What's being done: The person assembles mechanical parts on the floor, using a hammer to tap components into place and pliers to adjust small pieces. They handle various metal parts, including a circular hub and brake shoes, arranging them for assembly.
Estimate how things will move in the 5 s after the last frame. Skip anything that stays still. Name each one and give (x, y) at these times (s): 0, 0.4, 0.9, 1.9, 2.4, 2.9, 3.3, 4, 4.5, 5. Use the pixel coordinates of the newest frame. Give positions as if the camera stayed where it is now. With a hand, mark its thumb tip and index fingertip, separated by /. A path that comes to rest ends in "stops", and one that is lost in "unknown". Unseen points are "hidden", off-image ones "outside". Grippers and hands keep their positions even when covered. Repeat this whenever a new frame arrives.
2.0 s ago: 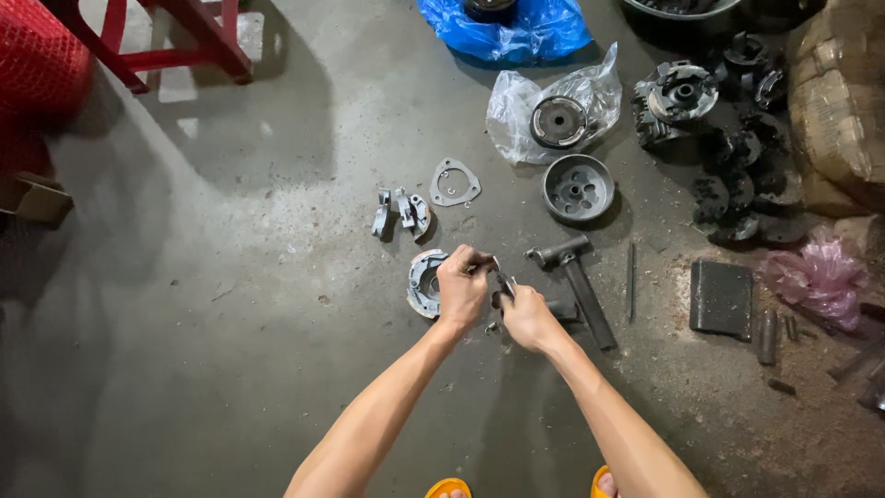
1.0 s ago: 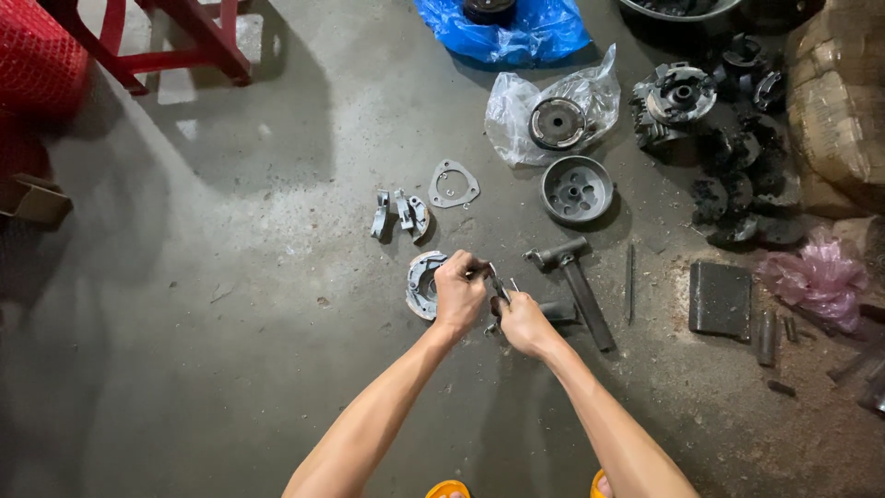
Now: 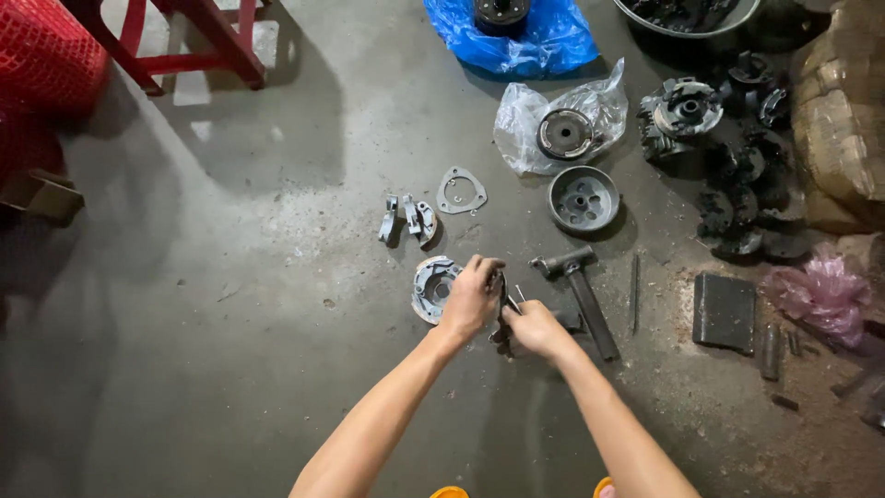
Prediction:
metal pliers: (505, 300) (505, 296) (502, 311) (504, 292) (504, 298) (503, 305) (500, 316) (502, 315) (535, 312) (566, 264)
small metal spring: (494, 277) (490, 272) (487, 271) (481, 269) (484, 279) (484, 285) (484, 294) (489, 291) (511, 257) (497, 248)
left hand: (496, 282)/(500, 266) (500, 276)/(501, 267) (464, 263)/(460, 251) (478, 258)/(479, 250) (491, 290)/(493, 278) (489, 298)/(494, 285) (484, 306)/(490, 291) (489, 300)/(492, 287) (517, 264)/(515, 256) (523, 269)/(524, 262)
right hand: (495, 314)/(502, 336) (503, 304)/(502, 317) (500, 324)/(502, 342) (497, 298)/(496, 319) (502, 311)/(512, 333) (495, 323)/(504, 339) (489, 320)/(498, 345) (483, 316)/(493, 343) (534, 313)/(524, 321) (561, 268)/(546, 274)

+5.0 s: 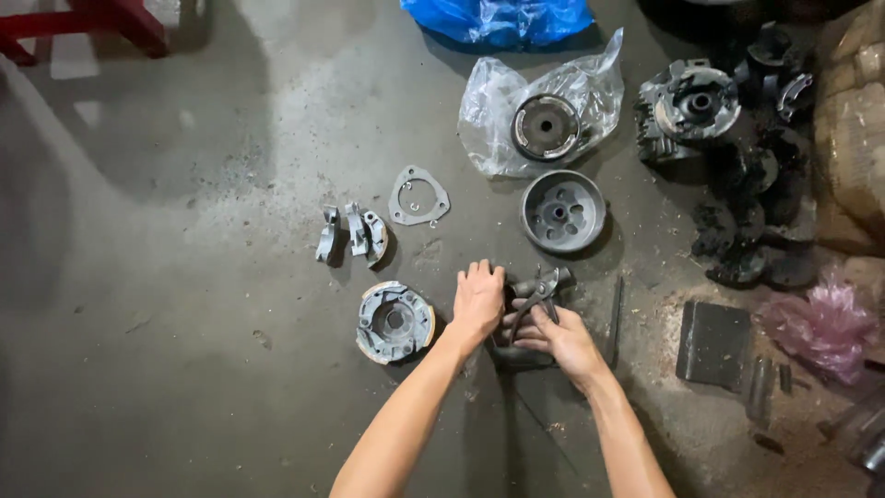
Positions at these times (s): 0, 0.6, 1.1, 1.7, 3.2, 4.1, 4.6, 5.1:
metal pliers: (541, 296) (469, 321) (463, 332) (469, 338) (478, 340) (472, 343) (474, 342) (477, 349)
small metal spring: (460, 276) (433, 269) (442, 298) (446, 318) (460, 326) (453, 319) (451, 323) (458, 325)
left hand: (494, 289)/(494, 281) (436, 286)/(439, 269) (439, 306)/(443, 287) (450, 325)/(455, 319) (459, 324)/(464, 331) (449, 321)/(461, 312) (442, 328)/(455, 332) (450, 328)/(461, 332)
right hand: (535, 304)/(518, 304) (457, 325)/(451, 345) (451, 347)/(456, 374) (467, 352)/(479, 381) (466, 353)/(467, 373) (462, 352)/(469, 381) (466, 356)/(476, 382) (465, 372)/(467, 392)

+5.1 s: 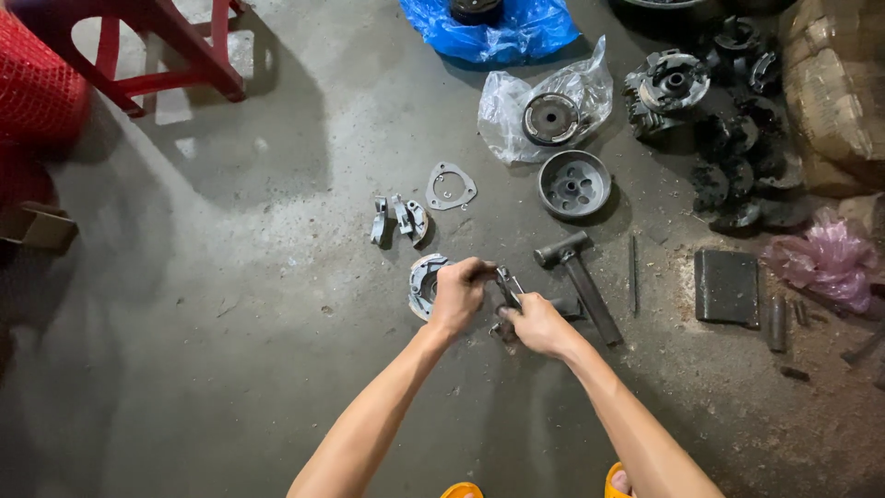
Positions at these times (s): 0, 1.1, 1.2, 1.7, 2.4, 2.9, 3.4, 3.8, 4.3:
metal pliers: (510, 295) (510, 299) (514, 299) (502, 294) (501, 300) (501, 302) (498, 308) (498, 308) (536, 261)
small metal spring: (492, 273) hidden hidden (470, 262) (481, 279) (482, 282) (480, 284) (484, 286) (420, 237)
left hand: (486, 277)/(495, 276) (476, 264)/(485, 256) (463, 258)/(474, 245) (472, 263)/(472, 248) (487, 289)/(488, 277) (484, 291)/(491, 282) (481, 296)/(485, 286) (478, 296)/(484, 287) (435, 243)/(429, 233)
right hand: (502, 315)/(504, 333) (504, 312)/(507, 331) (506, 308)/(509, 326) (488, 303)/(499, 329) (496, 313)/(506, 336) (496, 313)/(498, 333) (491, 319)/(498, 336) (488, 318)/(494, 337) (533, 274)/(539, 268)

